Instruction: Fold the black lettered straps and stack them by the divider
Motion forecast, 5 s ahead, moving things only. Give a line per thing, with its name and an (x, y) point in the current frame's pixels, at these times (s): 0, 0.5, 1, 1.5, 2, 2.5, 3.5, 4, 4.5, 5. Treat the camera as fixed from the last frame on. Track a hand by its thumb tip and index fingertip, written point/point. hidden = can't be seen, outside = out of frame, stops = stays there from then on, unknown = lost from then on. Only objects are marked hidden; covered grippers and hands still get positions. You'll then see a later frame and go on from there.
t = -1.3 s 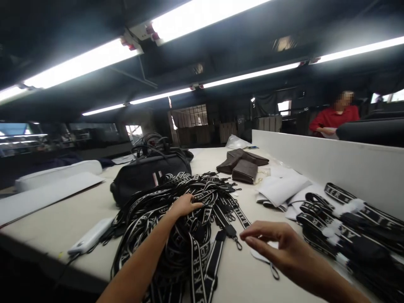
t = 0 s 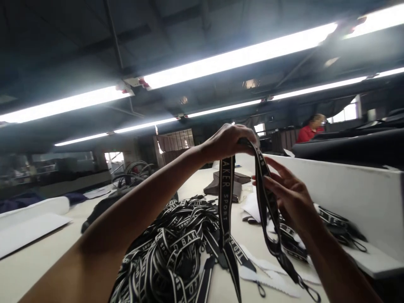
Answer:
black lettered strap: (245, 145) (312, 177) (298, 163) (283, 184) (272, 173) (289, 190) (261, 185) (263, 192) (269, 234) (268, 220)
left hand: (256, 148)/(257, 146) (284, 200)/(280, 202) (275, 165)/(275, 165) (255, 164)/(259, 161) (266, 146)/(270, 141) (286, 160)/(296, 147) (234, 140)/(230, 139) (230, 194)/(231, 188) (291, 232)/(288, 214) (264, 225)/(263, 220)
right hand: (264, 176)/(264, 160) (372, 188)/(362, 178) (355, 214)/(342, 201) (333, 224)/(324, 212) (294, 211)/(291, 200) (265, 217)/(267, 211) (266, 208)/(263, 216) (297, 202)/(285, 191) (277, 209)/(266, 193) (266, 185)/(263, 184)

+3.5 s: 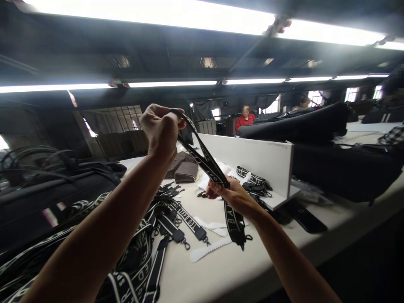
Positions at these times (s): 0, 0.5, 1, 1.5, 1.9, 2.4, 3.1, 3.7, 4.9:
black lettered strap: (207, 162) (211, 169) (214, 204) (214, 193) (168, 183) (194, 210) (201, 207) (200, 208) hidden
white serrated tie strip: (211, 227) (211, 227) (211, 227) (211, 227) (211, 227) (213, 230) (206, 213) (199, 208) hidden
left hand: (180, 114)/(175, 112) (179, 175)/(181, 169) (229, 198)/(229, 184) (210, 198)/(211, 193) (173, 182)/(169, 180) (197, 207)/(196, 206) (196, 209)/(198, 207) (198, 210)/(200, 207) unknown
right hand: (211, 183)/(209, 190) (236, 173)/(229, 166) (221, 181)/(214, 169) (215, 162)/(212, 162) (213, 231)/(212, 230) (217, 231)/(219, 232) (198, 202)/(202, 205) (202, 211)/(202, 211) unknown

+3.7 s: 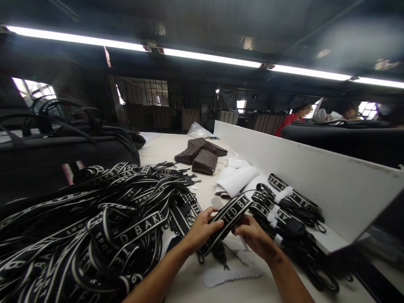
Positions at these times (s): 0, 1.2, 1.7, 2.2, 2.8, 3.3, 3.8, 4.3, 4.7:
black lettered strap: (227, 219) hidden (222, 216) (223, 231) (212, 241) (217, 239) (219, 236) (216, 248) (213, 243)
white serrated tie strip: (229, 221) hidden (212, 216) (216, 216) (216, 220) (215, 219) (215, 217) (216, 223) (216, 221)

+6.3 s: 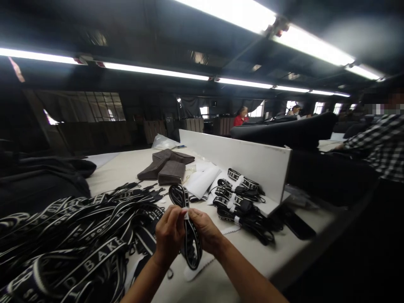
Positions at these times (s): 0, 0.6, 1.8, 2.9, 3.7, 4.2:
black lettered strap: (187, 226) (239, 188) hidden (254, 190) (254, 190) hidden
black lettered strap: hidden hidden outside (228, 186) (218, 189) (202, 177)
left hand: (184, 211)/(186, 216) (75, 239)/(73, 240) unknown
right hand: (190, 209)/(185, 212) (229, 180)/(228, 181) (54, 152)/(69, 154) (229, 218)/(218, 215) (223, 210)/(218, 221) (262, 189)/(256, 181)

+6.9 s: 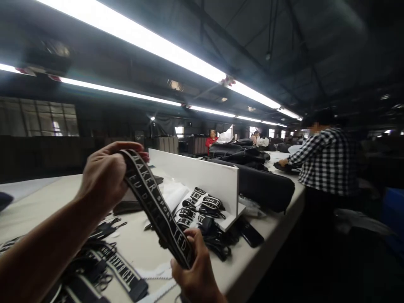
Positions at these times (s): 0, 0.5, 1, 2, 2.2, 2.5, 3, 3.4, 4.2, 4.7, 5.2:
black lettered strap: (158, 209) (196, 238) (148, 244) (146, 209) (144, 207) (141, 209) (113, 233) (125, 227) (143, 249) (141, 251) (132, 254)
white serrated tie strip: (161, 291) (161, 291) (161, 291) (161, 291) (161, 291) (161, 291) (155, 297) (157, 258) (154, 258) (142, 251) (139, 250)
left hand: (138, 159)/(142, 149) (164, 221)/(176, 219) (148, 225)/(154, 228) (144, 220)/(149, 213) (139, 222)/(145, 210) (146, 223)/(145, 218) (116, 233)/(118, 233) (123, 234)/(127, 231) (142, 250)/(146, 245) (140, 250)/(144, 247) (135, 250)/(139, 242)
right hand: (173, 260)/(179, 238) (192, 207)/(183, 199) (165, 212)/(163, 208) (142, 207)/(144, 200) (141, 206)/(143, 199) (142, 201)/(140, 202) (163, 289)/(163, 286) (159, 262)/(161, 268) (145, 253)/(148, 253) (146, 250)/(151, 249) (145, 252)/(144, 247)

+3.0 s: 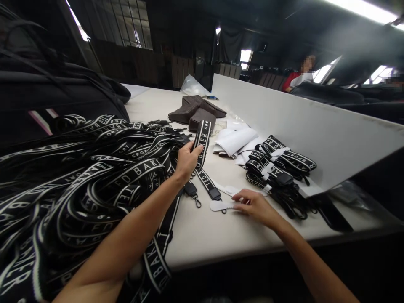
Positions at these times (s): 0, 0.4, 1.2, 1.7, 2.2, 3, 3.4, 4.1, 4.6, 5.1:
black lettered strap: (201, 145) (215, 145) (226, 171) (223, 171) (216, 169) (220, 189) (220, 189) stops
white serrated tie strip: (227, 205) (233, 183) (234, 182) (223, 171) (221, 169) (221, 174) (219, 177) stops
left hand: (204, 147)/(204, 147) (215, 151)/(215, 150) (228, 172)/(228, 169) (224, 171)/(225, 169) (219, 168)/(220, 163) (223, 175)/(224, 178) (222, 175)/(223, 180) (216, 173)/(219, 179) (219, 172)/(220, 178) (216, 172)/(214, 177)
right hand: (235, 205)/(234, 202) (236, 187)/(235, 191) (229, 175)/(228, 175) (228, 173)/(229, 173) (228, 174)/(223, 168) (221, 175)/(221, 176) (220, 177)/(217, 177) (217, 175)/(215, 180) (221, 176)/(217, 180) (222, 174)/(222, 181)

